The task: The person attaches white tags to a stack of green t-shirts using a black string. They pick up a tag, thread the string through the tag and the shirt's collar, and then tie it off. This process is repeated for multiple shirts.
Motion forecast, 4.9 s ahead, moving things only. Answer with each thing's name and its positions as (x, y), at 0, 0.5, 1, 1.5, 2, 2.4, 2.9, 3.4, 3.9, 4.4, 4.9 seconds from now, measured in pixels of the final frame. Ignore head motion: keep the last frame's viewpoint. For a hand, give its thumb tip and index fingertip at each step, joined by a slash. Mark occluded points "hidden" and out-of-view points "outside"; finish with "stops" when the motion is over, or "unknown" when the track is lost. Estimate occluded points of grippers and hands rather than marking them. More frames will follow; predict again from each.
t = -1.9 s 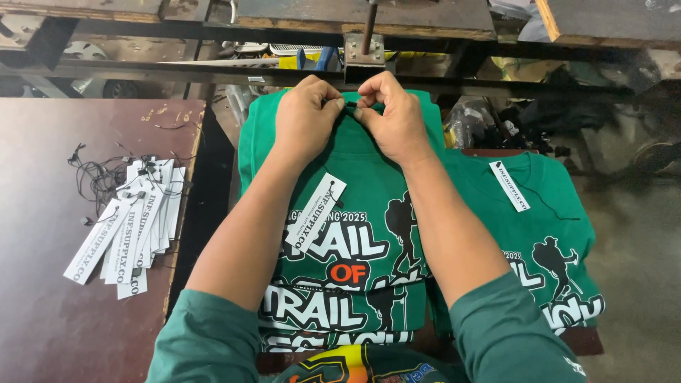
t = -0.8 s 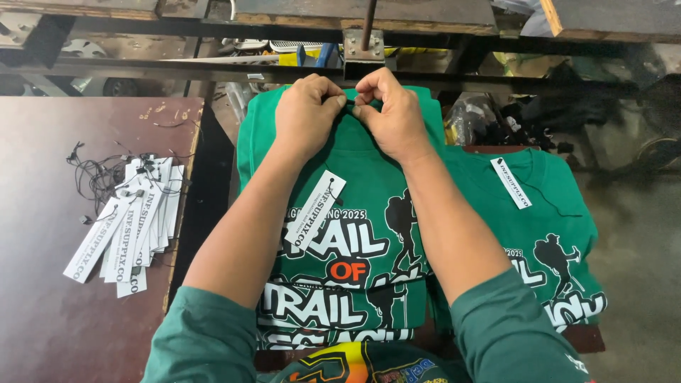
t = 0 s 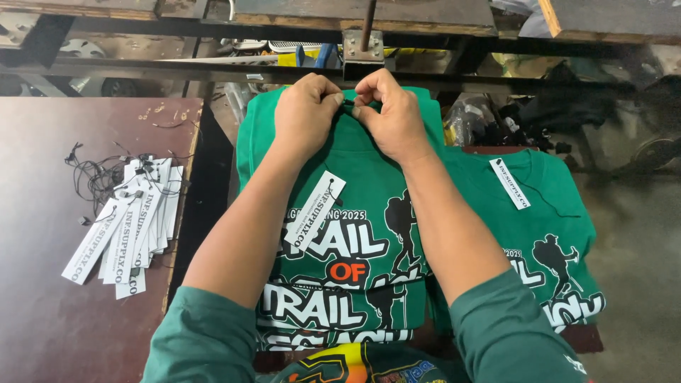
white tag with black string: (315, 210) (315, 210) (314, 210) (314, 211) (316, 211) (316, 211) (318, 188) (354, 132) (358, 116) (361, 132) (361, 132)
left hand: (336, 97)/(337, 102) (346, 102)/(347, 104) (344, 103)/(343, 107) (339, 100)/(346, 97) (341, 102)/(339, 106) (346, 104)/(341, 104) (334, 91)/(341, 88) (336, 96)/(346, 93) (399, 162)/(395, 131) (410, 254)/(404, 241) (416, 276)/(413, 257)
right hand: (355, 111)/(359, 94) (354, 109)/(360, 92) (355, 111)/(359, 100) (354, 109)/(359, 97) (355, 108)/(361, 97) (354, 104)/(356, 96) (414, 90)/(415, 96) (475, 136)/(471, 139) (464, 146)/(460, 148) (458, 166)/(461, 164) (459, 156)/(449, 167)

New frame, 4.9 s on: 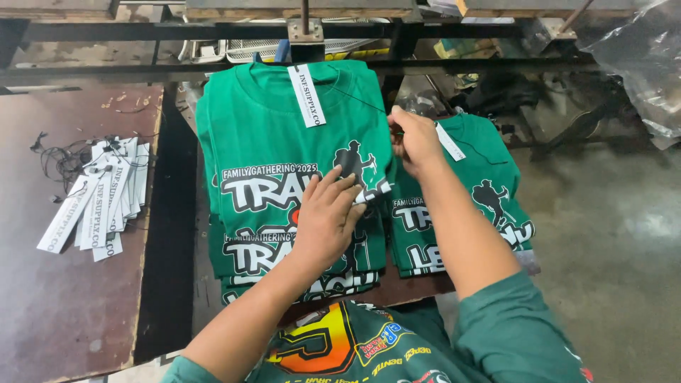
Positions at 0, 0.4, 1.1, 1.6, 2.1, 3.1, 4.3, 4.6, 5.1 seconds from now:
green printed t-shirt: (298, 147) (302, 147) (314, 136) (447, 141) (459, 181) (456, 188) stops
white tag with black string: (306, 96) (306, 96) (311, 86) (443, 101) (456, 141) (448, 153) stops
left hand: (364, 203)/(360, 189) (314, 220)/(324, 194) (294, 190)/(303, 177) (456, 195)/(458, 173) (469, 227)/(476, 210) (442, 124)/(439, 126) (463, 70)/(460, 73) (446, 64)/(433, 61) (318, 176)/(296, 141)
right hand: (395, 110)/(388, 121) (383, 120)/(390, 118) (391, 88)/(398, 91) (517, 104)/(524, 102) (513, 154)/(518, 153) (470, 161)/(469, 148) (470, 160)/(477, 141) (466, 168)/(470, 144) (442, 192)/(457, 161)

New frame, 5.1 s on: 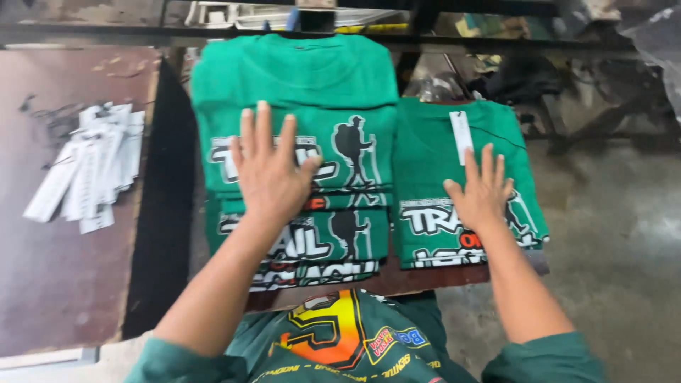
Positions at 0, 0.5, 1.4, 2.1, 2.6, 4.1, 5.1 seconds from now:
bunch of folded green t-shirts: (296, 126) (292, 127) (297, 123) (291, 93) (297, 139) (277, 113) (297, 185)
left hand: (316, 160)/(292, 121) (278, 189)/(274, 168) (266, 192)/(276, 152) (246, 123)/(258, 101) (241, 206)/(255, 186) (202, 72)/(232, 72) (287, 186)/(242, 128)
right hand: (448, 184)/(467, 152) (324, 195)/(332, 156) (351, 154)/(327, 145) (355, 114)/(329, 93) (343, 201)/(323, 184) (285, 174)/(280, 156) (309, 153)/(319, 97)

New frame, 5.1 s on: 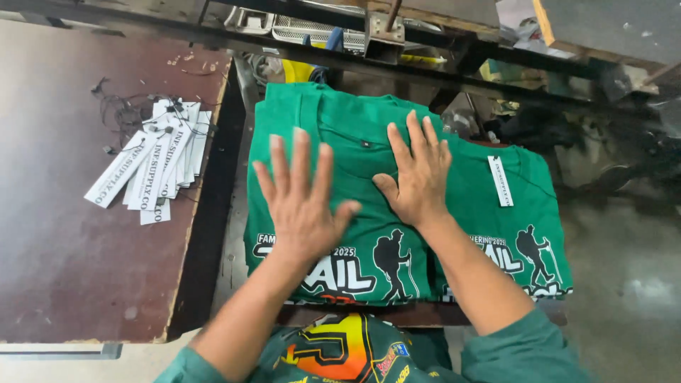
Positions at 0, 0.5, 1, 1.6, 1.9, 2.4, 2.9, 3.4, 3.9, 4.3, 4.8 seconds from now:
white tag with black string: (117, 171) (117, 171) (122, 157) (83, 153) (76, 129) (272, 88) (356, 126) (358, 154) (340, 150) (332, 155) (324, 151)
left hand: (359, 209)/(326, 147) (314, 182)/(303, 136) (131, 164)/(129, 151) (94, 150)/(93, 152) (86, 107)/(76, 127) (257, 78)/(239, 87) (327, 122)/(320, 122) (333, 149)/(333, 146) (323, 142)/(322, 122) (331, 142)/(327, 119) (365, 167)/(373, 164)
right hand: (376, 178)/(391, 126) (369, 165)/(388, 123) (238, 136)/(236, 107) (233, 138)/(234, 115) (231, 138)/(223, 115) (315, 126)/(304, 127) (408, 147)/(399, 140) (416, 144)/(406, 134) (445, 133)/(391, 142) (445, 138)/(370, 141) (450, 145)/(362, 148)

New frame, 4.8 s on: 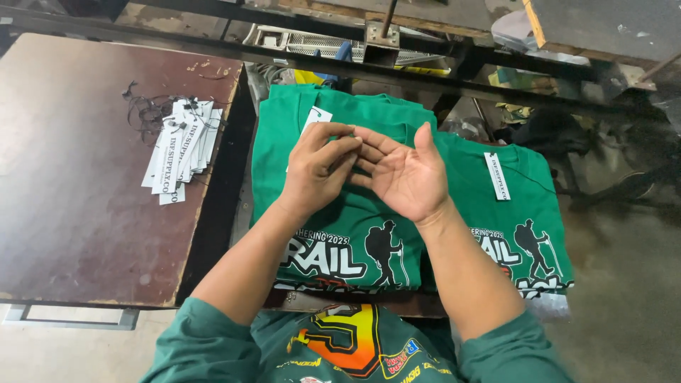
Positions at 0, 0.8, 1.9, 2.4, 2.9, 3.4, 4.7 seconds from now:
white tag with black string: (313, 126) (312, 120) (309, 154) (307, 157) (300, 158) (284, 171) (281, 169)
left hand: (355, 149)/(360, 144) (331, 131)/(332, 129) (345, 180)/(351, 143) (346, 179)/(353, 146) (348, 158)/(349, 155) (346, 124)/(340, 127) (346, 124)/(342, 130)
right hand: (430, 126)/(353, 131) (366, 172)/(351, 161) (346, 177)/(345, 171) (351, 172)/(351, 174) (364, 145)/(365, 146) (360, 127)/(363, 130) (361, 124)/(362, 130)

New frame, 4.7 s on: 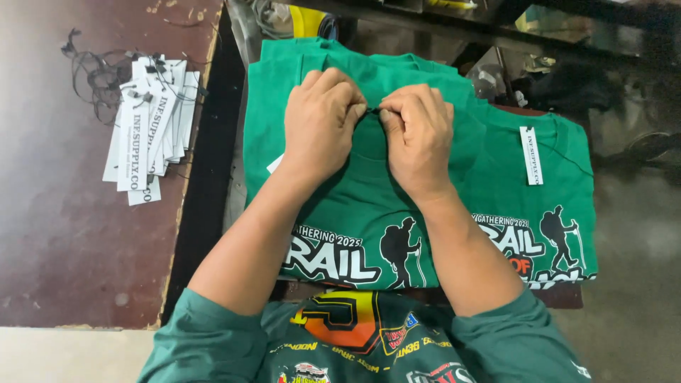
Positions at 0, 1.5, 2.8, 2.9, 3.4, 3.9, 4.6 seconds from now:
left hand: (362, 101)/(357, 110) (366, 103)/(361, 111) (367, 106)/(363, 111) (363, 103)/(363, 110) (361, 112)/(359, 112) (362, 116)/(362, 109) (368, 114)/(362, 114)
right hand: (384, 106)/(384, 113) (379, 103)/(383, 114) (390, 101)/(394, 117) (390, 101)/(394, 118) (396, 110)/(394, 114) (412, 110)/(407, 107) (387, 114)/(387, 111)

